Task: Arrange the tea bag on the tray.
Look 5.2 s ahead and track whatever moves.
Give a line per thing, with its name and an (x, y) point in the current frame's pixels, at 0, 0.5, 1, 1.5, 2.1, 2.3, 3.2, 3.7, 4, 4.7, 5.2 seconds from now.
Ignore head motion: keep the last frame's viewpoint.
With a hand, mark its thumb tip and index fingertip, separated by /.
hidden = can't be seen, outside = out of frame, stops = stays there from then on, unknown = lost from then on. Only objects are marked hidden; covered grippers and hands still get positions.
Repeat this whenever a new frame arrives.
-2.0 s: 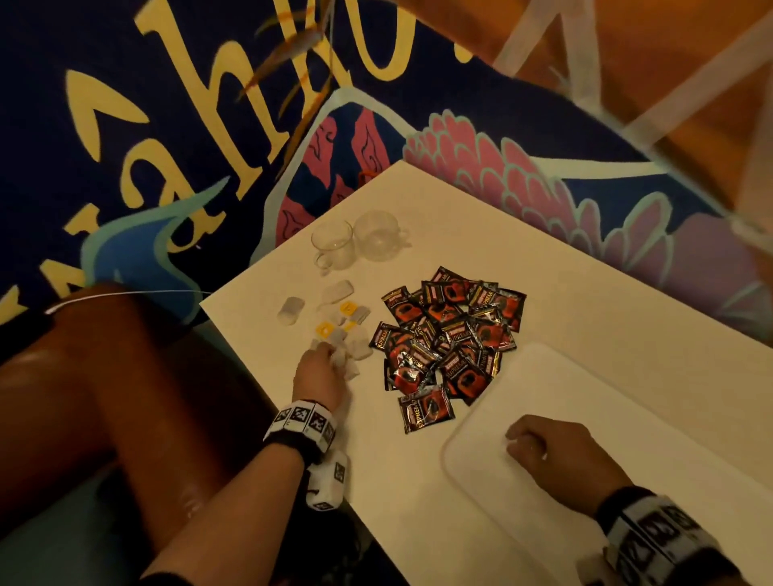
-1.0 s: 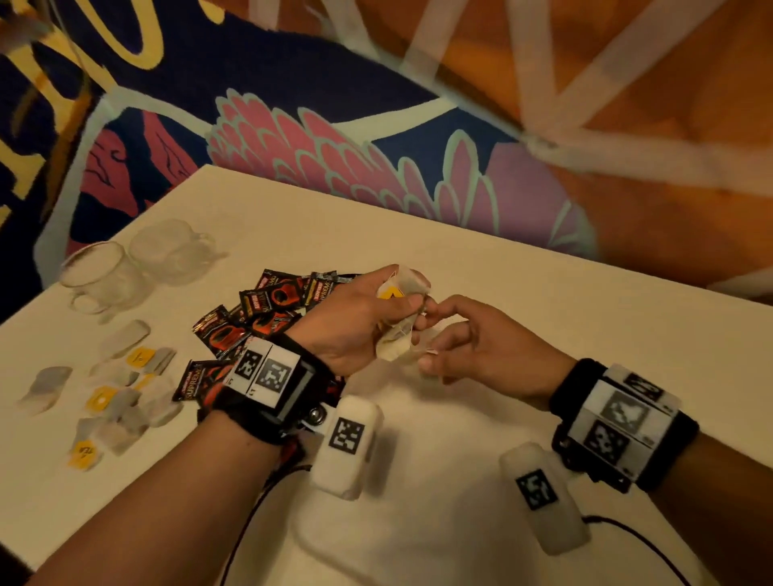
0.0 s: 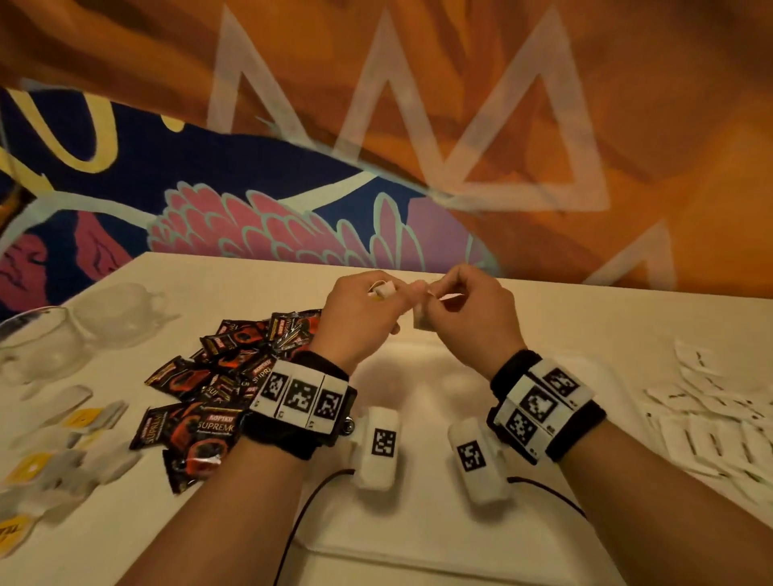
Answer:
tea bag with yellow tag: (423, 312) (414, 317) (372, 342) (359, 341) (340, 338) stops
tea bag with yellow tag: hidden hidden hidden hidden (330, 288) (338, 290) (391, 329) (391, 339) (388, 339) (376, 340) (376, 340)
tea bag with yellow tag: hidden hidden hidden hidden hidden hidden hidden hidden (310, 297) (331, 297) (357, 281)
white tea bags: (384, 290) (379, 295) (301, 268) (303, 271) (328, 309) (325, 308) (300, 298) (304, 298) (305, 321) hidden hidden
left hand: (421, 277)/(412, 296) (411, 289)/(410, 294) (318, 251)/(325, 261) (316, 253)/(323, 263) (338, 281)/(349, 283) (342, 267)/(347, 285) (319, 275)/(326, 279) (319, 276)/(325, 279) (306, 295)/(322, 282) (342, 306)/(345, 275) (338, 279)/(341, 279)
right hand: (418, 293)/(433, 299) (417, 304)/(420, 301) (373, 339)/(383, 332) (359, 338)/(376, 332) (341, 275)/(343, 271) (354, 290)/(356, 286) (387, 330)/(397, 326) (385, 333)/(410, 335) (392, 324)/(406, 330) (345, 296)/(349, 291) (362, 290)/(366, 274)

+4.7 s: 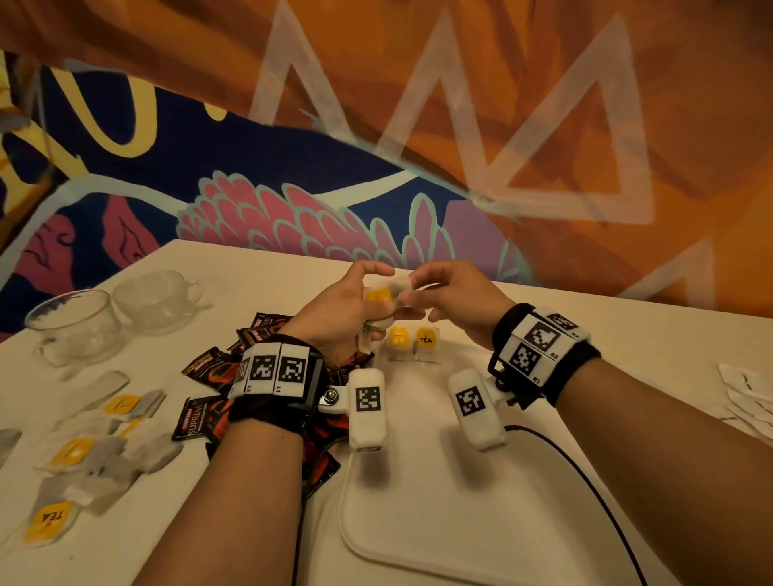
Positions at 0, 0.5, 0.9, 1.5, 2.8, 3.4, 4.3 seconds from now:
tea bag with yellow tag: (384, 296) (411, 282) (407, 331) (397, 348) (394, 357) stops
white tea bags: hidden hidden hidden (354, 318) (404, 295) (429, 351) hidden
left hand: (393, 306)/(396, 275) (389, 278)/(392, 278) (371, 279)/(376, 281) (349, 311)/(375, 284) (397, 292)/(406, 294) (384, 293)/(390, 285) (218, 347)/(215, 345)
right hand: (398, 296)/(402, 292) (415, 291)/(418, 275) (404, 326)/(415, 323) (390, 342)/(414, 337) (408, 278)/(413, 271) (432, 349)/(441, 350) (351, 368)/(364, 361)

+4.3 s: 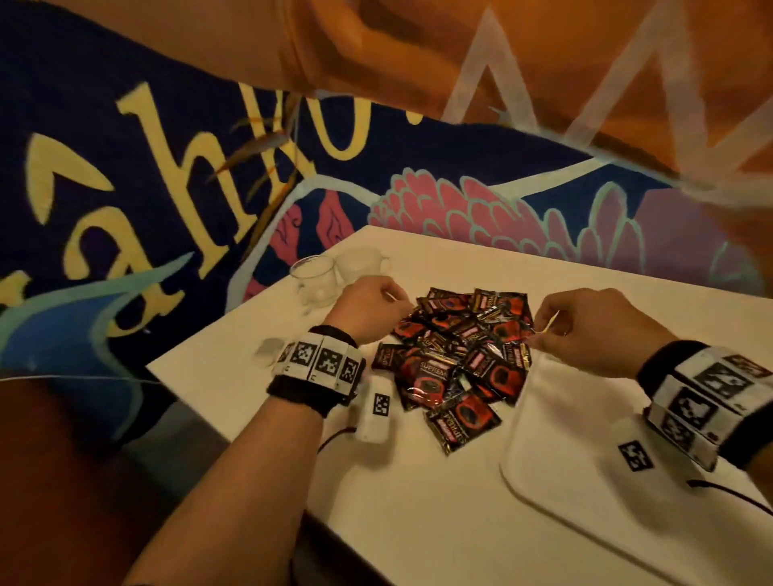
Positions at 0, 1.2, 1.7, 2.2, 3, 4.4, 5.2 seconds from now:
tea bag with yellow tag: hidden hidden hidden (567, 310) (591, 294) (553, 352) (564, 346)
bunch of tea bags with yellow tags: hidden (421, 292) (554, 289) (536, 290) (561, 276) (520, 267) (547, 263)
left hand: (412, 302)/(408, 301) (427, 307)/(430, 293) (586, 271)/(593, 272) (550, 290)/(560, 290) (593, 286)/(598, 287) (548, 273)/(548, 280) (570, 234)/(576, 261)
right hand: (521, 338)/(535, 334) (440, 315)/(447, 293) (549, 304)/(543, 283) (574, 312)/(586, 299) (619, 265)/(640, 255) (550, 354)/(569, 344) (593, 278)/(592, 276)

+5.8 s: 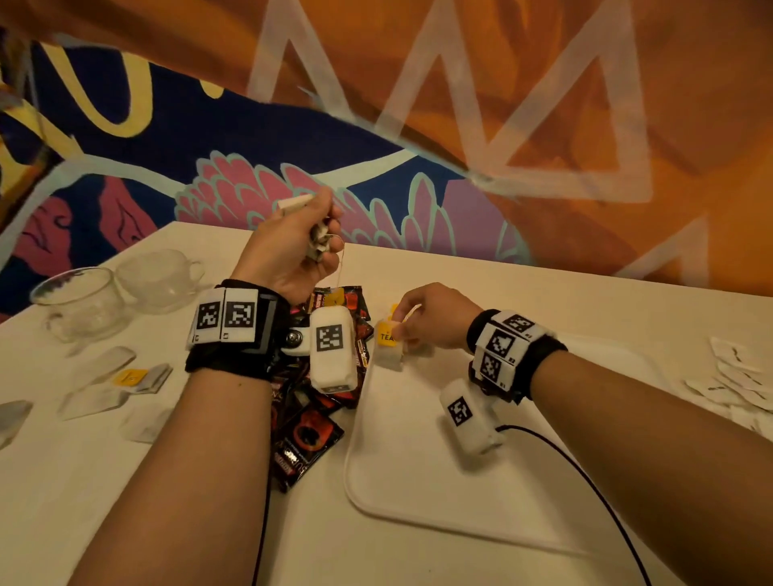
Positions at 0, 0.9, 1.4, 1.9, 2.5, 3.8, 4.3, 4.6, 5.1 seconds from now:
tea bag with yellow tag: hidden (346, 258) (439, 266) (425, 266) (388, 208) (373, 218) (395, 230) (427, 242) (430, 262)
bunch of tea bags with yellow tags: (312, 230) (338, 241) (346, 246) (388, 250) (340, 215) (330, 214) (358, 230) (388, 242) (390, 246)
left hand: (330, 188)/(340, 210) (355, 206)/(371, 233) (366, 241)/(382, 230) (418, 261)/(415, 270) (376, 206)/(380, 209) (362, 217)/(361, 219) (390, 237)/(391, 224) (419, 258)/(429, 235) (416, 252)/(412, 248)
right hand: (388, 331)/(393, 326) (371, 285)/(364, 279) (406, 212)/(412, 225) (433, 181)/(435, 199) (418, 274)/(399, 269) (384, 294)/(383, 295) (406, 267)/(407, 259) (434, 236)/(434, 235) (430, 258)/(435, 261)

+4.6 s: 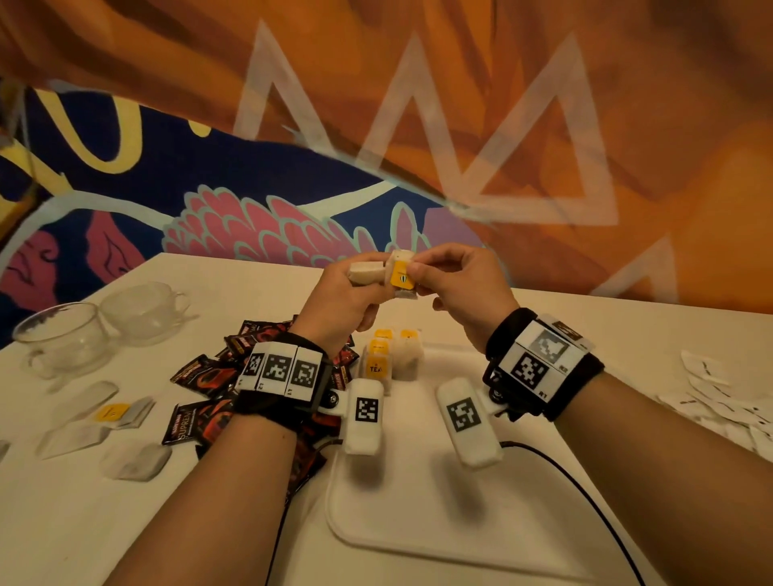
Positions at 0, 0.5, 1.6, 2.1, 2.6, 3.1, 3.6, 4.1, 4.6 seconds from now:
tea bag with yellow tag: (400, 272) (405, 290) (402, 378) stops
white tea bag: hidden hidden (347, 307) (378, 302) (383, 299) (380, 356) (377, 391) stops
bunch of tea bags with yellow tags: (366, 272) (368, 275) hidden (343, 277) (359, 282) (362, 288) (365, 294) (369, 302) (373, 307)
left hand: (396, 286)/(404, 264) (393, 280)/(390, 276) (358, 285)/(375, 282) (354, 284)/(376, 278) (388, 291)/(392, 286) (343, 283)/(351, 296) (344, 278)/(358, 292) (361, 249)/(405, 292) (363, 303)/(364, 300)
right hand: (409, 265)/(409, 264) (406, 286)/(412, 288) (364, 295)/(381, 296) (379, 284)/(381, 281) (383, 296)/(392, 292) (379, 349)/(386, 344) (378, 377)/(397, 369) (376, 297)/(380, 295) (392, 319)/(395, 308)

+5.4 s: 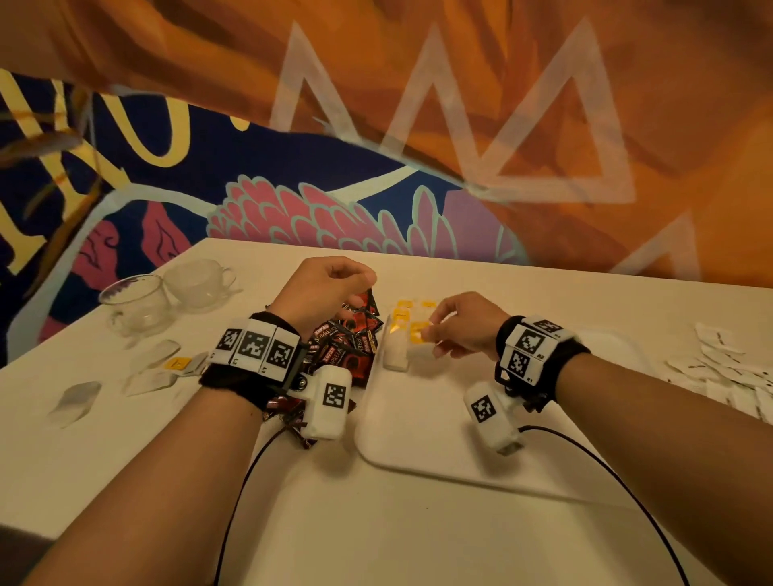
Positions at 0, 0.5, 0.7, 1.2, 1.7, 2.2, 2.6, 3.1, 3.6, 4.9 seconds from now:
bunch of white tea bags: (170, 367) (170, 367) (172, 366) (176, 364) (197, 385) (162, 357) (230, 315) (346, 278) (352, 293) (349, 311)
white tea bag: hidden hidden hidden hidden hidden hidden hidden hidden (412, 295) (389, 374)
left hand: (372, 274)/(375, 273) (331, 298)/(333, 299) (279, 301)/(274, 305) (184, 378)/(153, 344) (200, 392)/(186, 368) (159, 371)/(164, 338) (223, 319)/(240, 322) (348, 282)/(360, 275) (372, 250)/(368, 273) (377, 304)/(375, 309)
right hand: (418, 336)/(429, 329) (415, 354)/(434, 342) (405, 344)/(420, 337) (350, 346)/(368, 340) (353, 351)/(371, 349) (362, 344)/(379, 341) (352, 327)/(363, 328) (362, 293)/(374, 278) (400, 306)/(405, 279) (380, 359)/(396, 353)

